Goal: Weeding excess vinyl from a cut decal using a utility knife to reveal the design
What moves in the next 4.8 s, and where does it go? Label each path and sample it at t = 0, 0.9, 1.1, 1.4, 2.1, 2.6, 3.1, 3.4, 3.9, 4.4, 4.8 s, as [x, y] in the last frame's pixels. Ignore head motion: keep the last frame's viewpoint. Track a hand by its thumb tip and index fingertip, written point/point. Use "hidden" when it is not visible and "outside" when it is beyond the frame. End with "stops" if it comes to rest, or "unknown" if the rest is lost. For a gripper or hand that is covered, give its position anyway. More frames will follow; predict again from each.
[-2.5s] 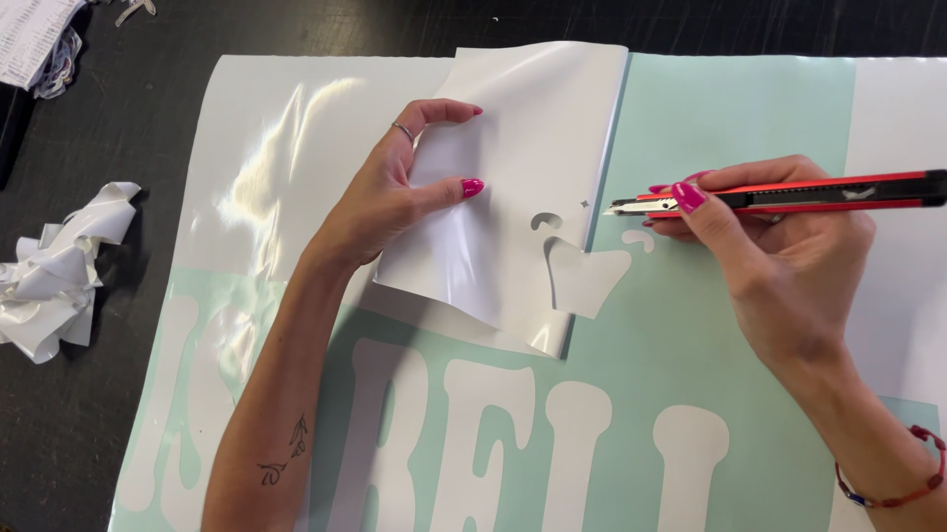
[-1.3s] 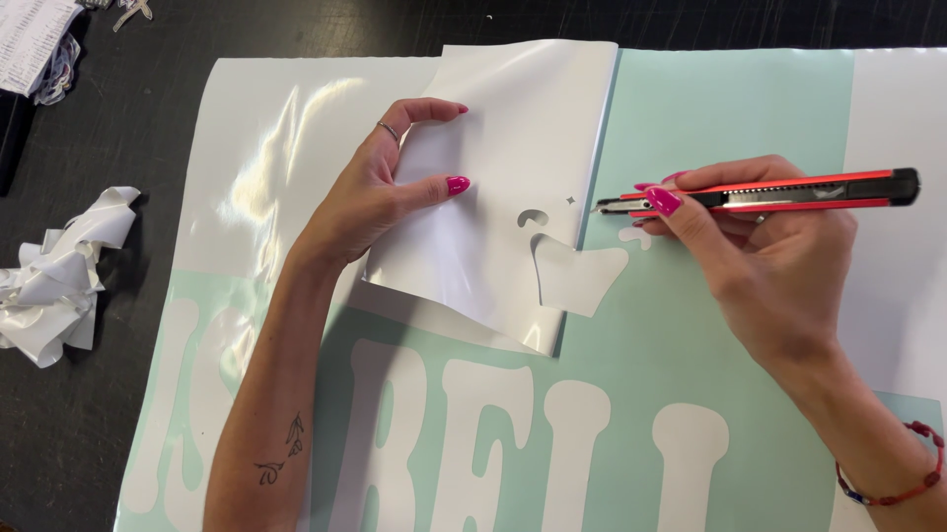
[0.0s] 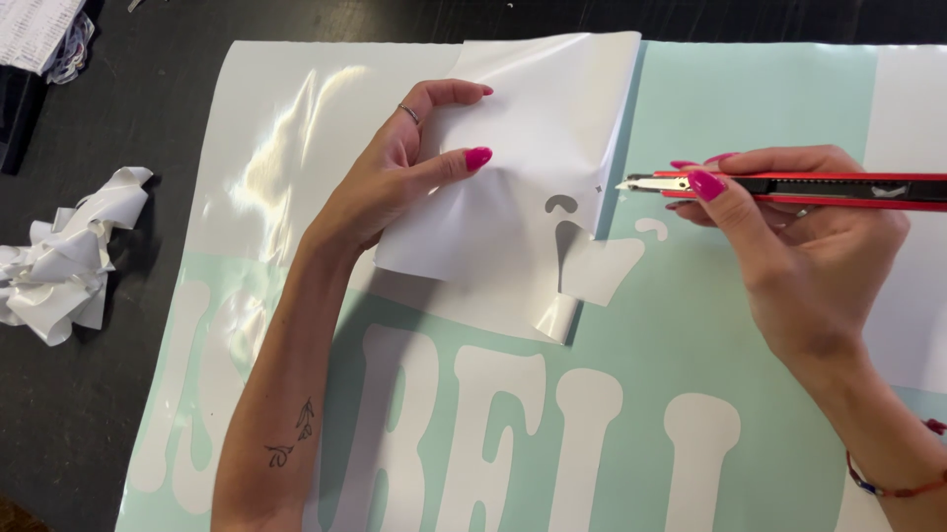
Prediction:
red and black utility knife: [792, 188] [802, 362] [812, 362] [793, 362] [765, 354] [762, 348] [754, 376] stops
white excess vinyl sheet with cutouts: [515, 174] [569, 218] [571, 212] [557, 200] [557, 215] [543, 203] [552, 212] [553, 212] [553, 213] [526, 201] [501, 188]
left hand: [483, 154]/[483, 99] [573, 257]/[536, 129] [565, 283]/[532, 129] [532, 271]/[525, 105] [510, 270]/[532, 108] [488, 250]/[499, 91] [505, 258]/[516, 97] [505, 257]/[520, 99] [504, 256]/[523, 105] [469, 239]/[467, 79] [439, 219]/[424, 73]
right hand: [698, 175]/[718, 176] [714, 340]/[728, 330] [719, 336]/[737, 333] [702, 338]/[712, 335] [680, 338]/[694, 332] [678, 334]/[692, 332] [669, 354]/[686, 348] stops

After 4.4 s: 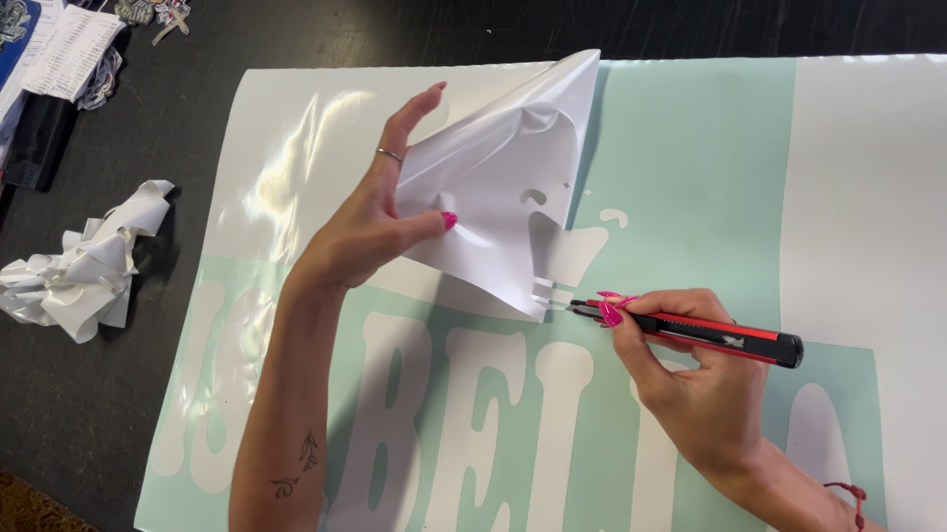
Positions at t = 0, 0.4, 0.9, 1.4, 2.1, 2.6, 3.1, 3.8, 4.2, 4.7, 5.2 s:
red and black utility knife: [684, 330] [685, 330] [708, 207] [698, 199] [709, 202] [688, 202] [691, 201] [684, 201] [686, 202] [700, 206] [686, 205]
white excess vinyl sheet with cutouts: [493, 188] [473, 180] [484, 184] [490, 178] [494, 171] [497, 169] [493, 170] [495, 170] [483, 167] [497, 170] [500, 171]
left hand: [445, 221]/[440, 88] [420, 206]/[406, 85] [429, 211]/[428, 98] [441, 213]/[446, 98] [437, 204]/[436, 92] [440, 204]/[441, 91] [439, 203]/[436, 91] [437, 204]/[437, 92] [427, 197]/[420, 85] [440, 203]/[436, 90] [446, 205]/[444, 91]
right hand: [621, 320]/[632, 311] [619, 319]/[634, 312] [635, 191]/[660, 193] [632, 182]/[652, 187] [638, 183]/[655, 190] [618, 191]/[636, 193] [626, 189]/[642, 192] [621, 192]/[638, 192] [624, 191]/[639, 193] [628, 193]/[645, 197] [616, 192]/[638, 200]

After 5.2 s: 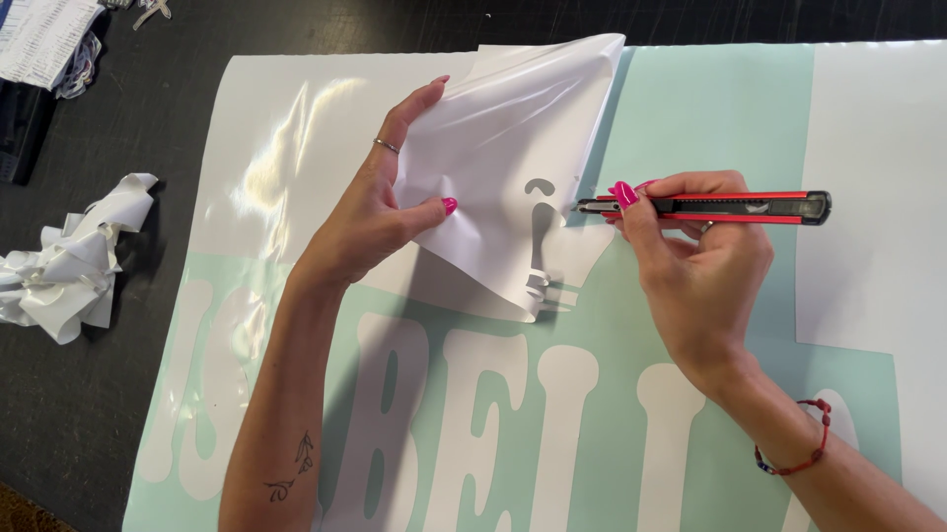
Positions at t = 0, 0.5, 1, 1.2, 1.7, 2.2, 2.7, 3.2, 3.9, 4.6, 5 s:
red and black utility knife: [703, 207] [701, 207] [704, 207] [705, 208] [704, 209] [702, 209] [701, 208] [707, 207] [745, 188] [755, 293] [734, 298]
white excess vinyl sheet with cutouts: [503, 168] [503, 168] [506, 169] [507, 168] [507, 168] [505, 168] [500, 165] [493, 160] [482, 161] [488, 274] [472, 270]
left hand: [445, 205]/[443, 82] [442, 205]/[443, 83] [446, 206]/[445, 84] [447, 205]/[447, 84] [449, 205]/[449, 85] [447, 204]/[447, 84] [440, 204]/[440, 82] [430, 196]/[429, 74] [420, 202]/[414, 82] [420, 304]/[438, 221] [400, 279]/[396, 214]
right hand: [628, 192]/[650, 201] [628, 196]/[649, 202] [632, 196]/[650, 202] [633, 195]/[651, 203] [636, 200]/[651, 203] [635, 201]/[651, 204] [631, 198]/[649, 206] [634, 191]/[654, 202] [674, 163]/[697, 173] [684, 284]/[707, 285] [668, 279]/[696, 279]

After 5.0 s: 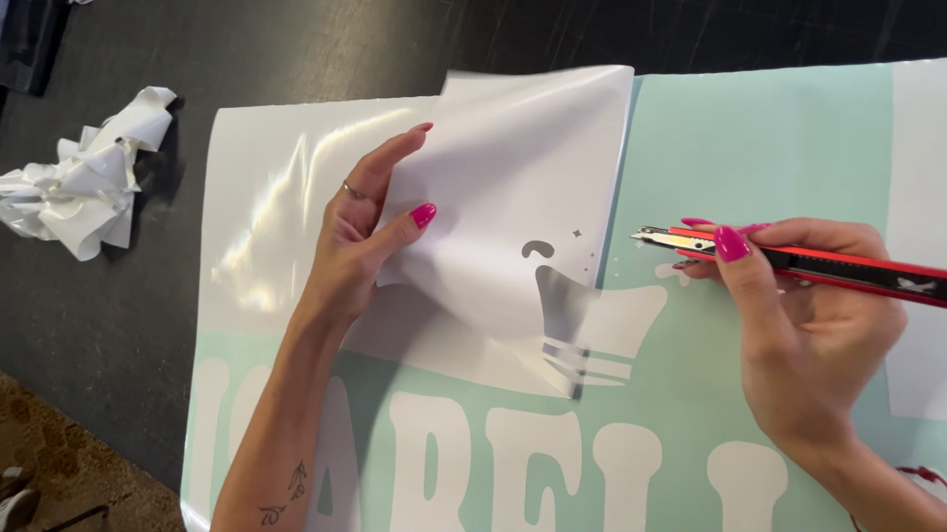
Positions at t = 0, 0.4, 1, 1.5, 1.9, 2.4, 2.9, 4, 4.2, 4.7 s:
red and black utility knife: [806, 263] [777, 273] [753, 282] [766, 235] [756, 271] [759, 270] [760, 269] [778, 277] [783, 279] [766, 277]
white excess vinyl sheet with cutouts: [506, 214] [488, 209] [478, 207] [492, 208] [516, 214] [507, 214] [513, 215] [518, 214] [517, 217] [517, 227]
left hand: [427, 218]/[427, 146] [394, 220]/[399, 128] [386, 212]/[385, 120] [408, 215]/[405, 124] [434, 221]/[433, 129] [426, 221]/[435, 135] [430, 226]/[443, 139] [434, 206]/[497, 149] [434, 206]/[496, 150] [433, 211]/[494, 156]
right hand: [730, 237]/[762, 240] [719, 250]/[750, 254] [683, 270]/[713, 266] [709, 217]/[733, 220] [681, 246]/[712, 248] [680, 247]/[712, 249] [675, 248]/[706, 249] [681, 255]/[707, 254] [686, 252]/[708, 256] [679, 256]/[703, 252]

